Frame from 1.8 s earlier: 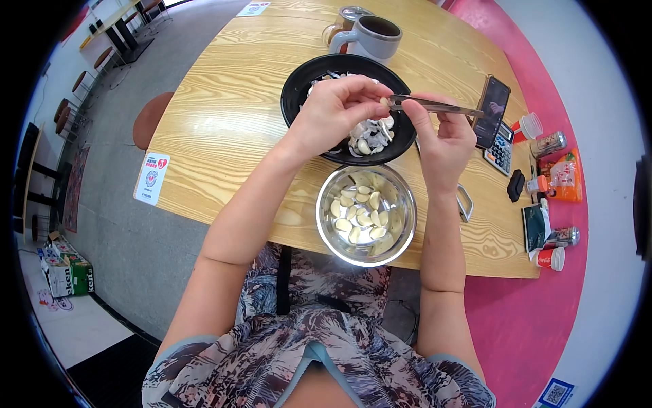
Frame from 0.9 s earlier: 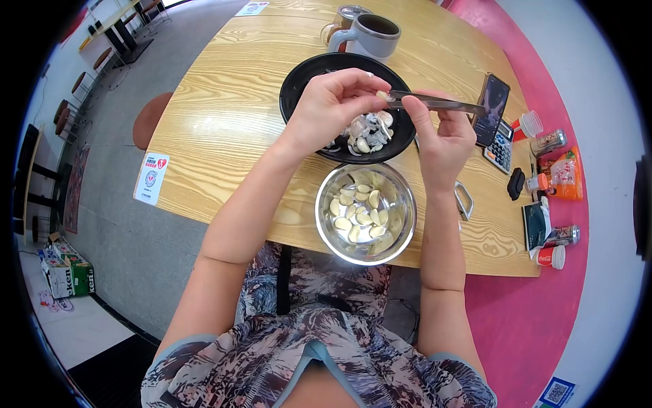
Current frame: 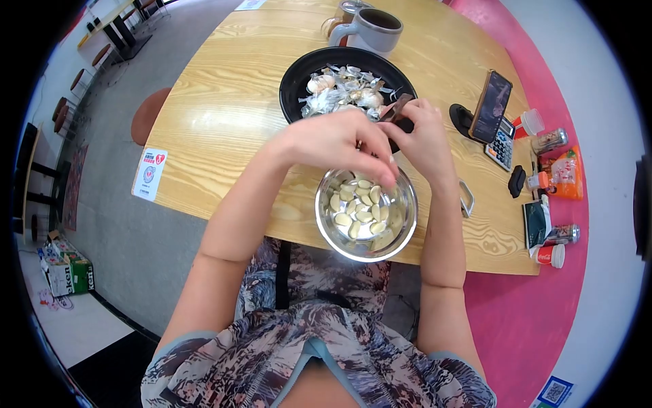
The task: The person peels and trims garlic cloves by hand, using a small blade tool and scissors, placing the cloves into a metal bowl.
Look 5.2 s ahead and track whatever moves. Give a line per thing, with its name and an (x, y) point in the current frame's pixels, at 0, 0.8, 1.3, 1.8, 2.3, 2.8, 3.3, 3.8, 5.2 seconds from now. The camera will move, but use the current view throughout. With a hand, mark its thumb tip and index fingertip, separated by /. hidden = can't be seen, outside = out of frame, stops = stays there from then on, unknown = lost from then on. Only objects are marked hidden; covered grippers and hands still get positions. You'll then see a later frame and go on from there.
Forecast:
small metal blade tool: (395, 108) (437, 99) (438, 99) (434, 100) (436, 101) (452, 98) (443, 99) (434, 99) (414, 107)
left hand: (381, 182)/(383, 175) (362, 135)/(369, 136) (365, 112)/(371, 107) (364, 102)/(371, 97) (363, 128)/(381, 127) (389, 112)/(389, 106) (375, 101)/(378, 95) (377, 101)/(381, 92) (371, 102)/(375, 92)
right hand: (380, 126)/(389, 118) (410, 101)/(416, 98) (407, 101)/(414, 96) (404, 102)/(410, 97) (407, 102)/(411, 96) (420, 96)/(424, 95) (412, 97)/(417, 92) (402, 98)/(408, 88) (382, 109)/(386, 99)

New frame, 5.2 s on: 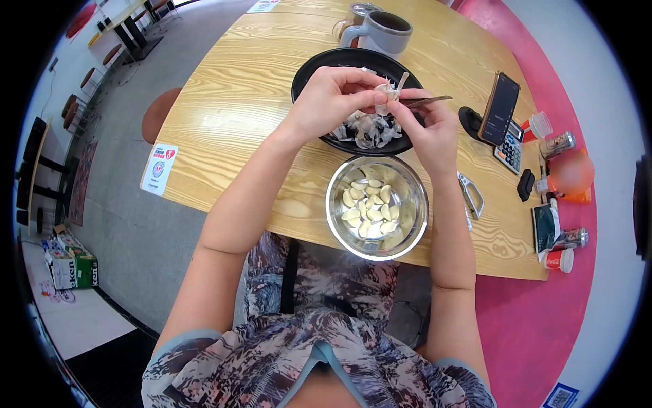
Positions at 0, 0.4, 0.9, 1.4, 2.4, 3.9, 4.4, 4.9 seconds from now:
small metal blade tool: (424, 100) (422, 103) (423, 115) (455, 116) (421, 199) stops
silver kitchen scissors: (465, 190) (465, 190) (465, 190) (465, 190) (465, 190) (432, 131) (427, 132) (426, 133)
garlic piece with papery skin: (386, 95) (378, 86) (387, 98) (364, 70) (377, 82) (390, 93) (385, 88) (379, 89)
left hand: (382, 97)/(385, 89) (378, 88)/(380, 81) (383, 103)/(385, 92) (364, 71)/(368, 69) (372, 74)/(382, 71) (384, 101)/(393, 91) (378, 97)/(384, 92) (376, 91)/(380, 94)
right hand: (392, 105)/(397, 95) (397, 103)/(401, 96) (401, 106)/(405, 101) (436, 95)/(438, 91) (438, 189)/(446, 179) (406, 182)/(458, 146) (404, 172)/(446, 161) (407, 169)/(442, 161)

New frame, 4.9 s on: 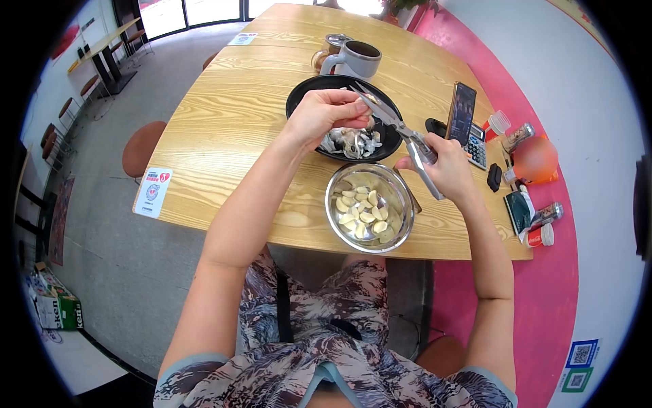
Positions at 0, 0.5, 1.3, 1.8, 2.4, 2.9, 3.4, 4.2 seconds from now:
small metal blade tool: (410, 191) (410, 191) (410, 191) (410, 191) (430, 159) (424, 106) (421, 108) (426, 110)
silver kitchen scissors: (406, 133) (408, 137) (442, 164) (436, 176) (450, 186) stops
garlic piece with papery skin: (365, 103) (367, 105) (364, 103) (363, 104) (364, 110) (374, 110) (376, 110) (378, 113)
left hand: (363, 104)/(366, 106) (363, 106)/(366, 108) (361, 105)/(366, 95) (361, 105)/(366, 100) (362, 115)/(365, 107) (368, 116)/(376, 106) stops
right hand: (396, 165)/(421, 157) (397, 168)/(423, 163) (436, 190)/(457, 194) (449, 191)/(458, 185) (424, 176)/(424, 173) (404, 109)/(407, 101) stops

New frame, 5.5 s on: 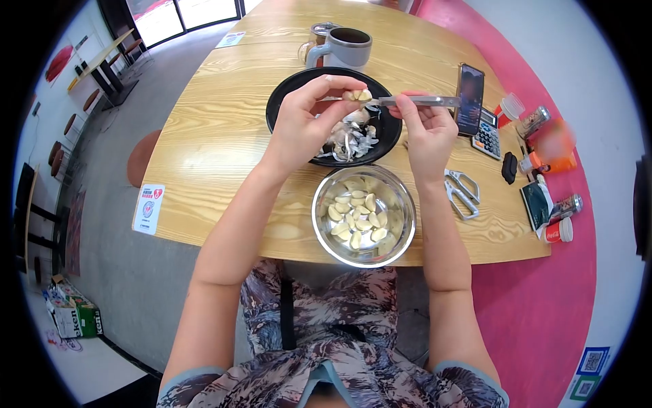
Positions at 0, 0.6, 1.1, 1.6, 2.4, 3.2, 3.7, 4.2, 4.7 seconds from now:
small metal blade tool: (416, 101) (410, 110) (407, 106) (400, 118) (404, 116) (388, 111) (416, 107) (394, 116) (392, 118)
garlic piece with papery skin: (359, 96) (357, 102) (350, 99) (350, 98) (358, 107) (332, 83) (360, 106) (364, 106) (367, 111)
left hand: (350, 105)/(359, 90) (355, 110)/(364, 95) (349, 101)/(355, 89) (348, 101)/(354, 92) (359, 115)/(364, 100) (326, 84)/(333, 74) (355, 112)/(363, 94) (358, 116)/(365, 97) (356, 118)/(363, 106)
right hand: (401, 98)/(401, 93) (388, 110)/(390, 97) (382, 109)/(386, 97) (378, 117)/(380, 108) (379, 114)/(383, 98) (371, 122)/(371, 108) (389, 108)/(397, 92) (376, 112)/(375, 91) (375, 118)/(373, 103)

